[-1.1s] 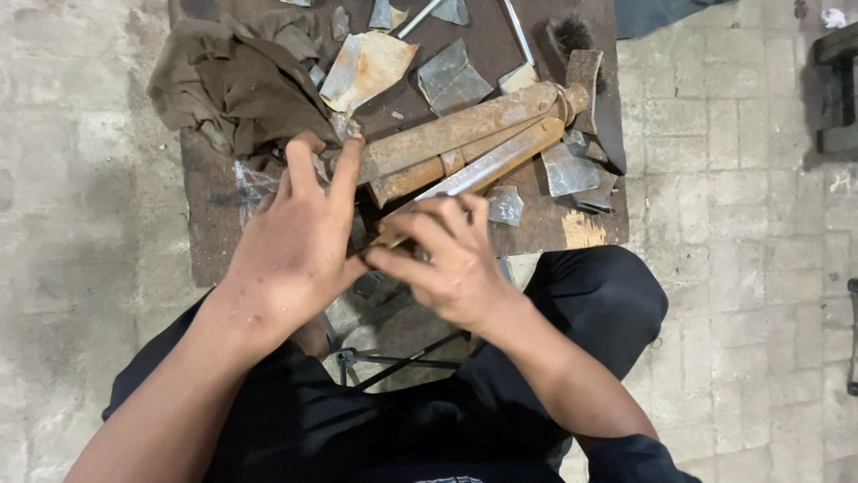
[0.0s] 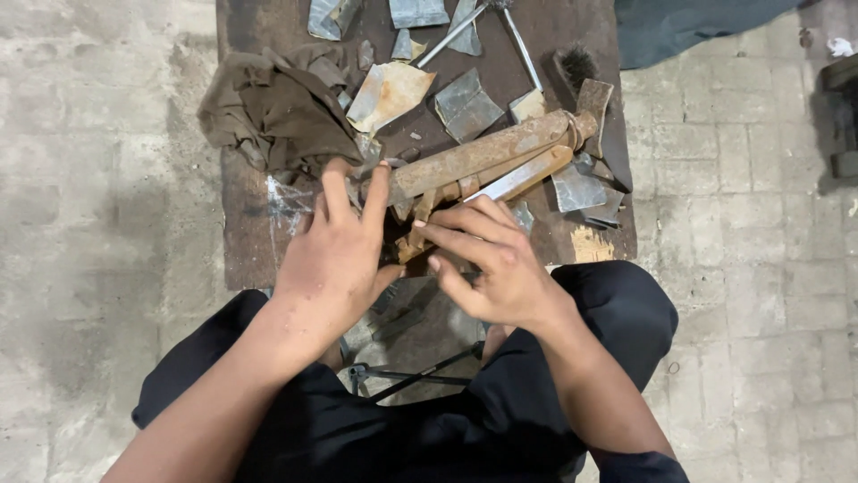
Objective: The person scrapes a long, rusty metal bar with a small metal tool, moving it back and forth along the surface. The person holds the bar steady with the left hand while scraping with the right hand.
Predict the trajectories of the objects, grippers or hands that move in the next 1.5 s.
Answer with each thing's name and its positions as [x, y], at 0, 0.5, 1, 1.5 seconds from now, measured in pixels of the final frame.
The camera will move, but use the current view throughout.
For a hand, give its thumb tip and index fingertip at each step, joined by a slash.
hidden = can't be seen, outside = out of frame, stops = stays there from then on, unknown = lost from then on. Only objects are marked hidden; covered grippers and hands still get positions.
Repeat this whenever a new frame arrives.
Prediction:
small rusty metal tool: [421, 219] [403, 234] [398, 247] [400, 243]
left hand: [396, 271]/[380, 167] [397, 270]/[380, 170] [391, 279]/[383, 187] [385, 278]/[384, 187]
right hand: [429, 255]/[416, 230] [415, 246]/[417, 233] stops

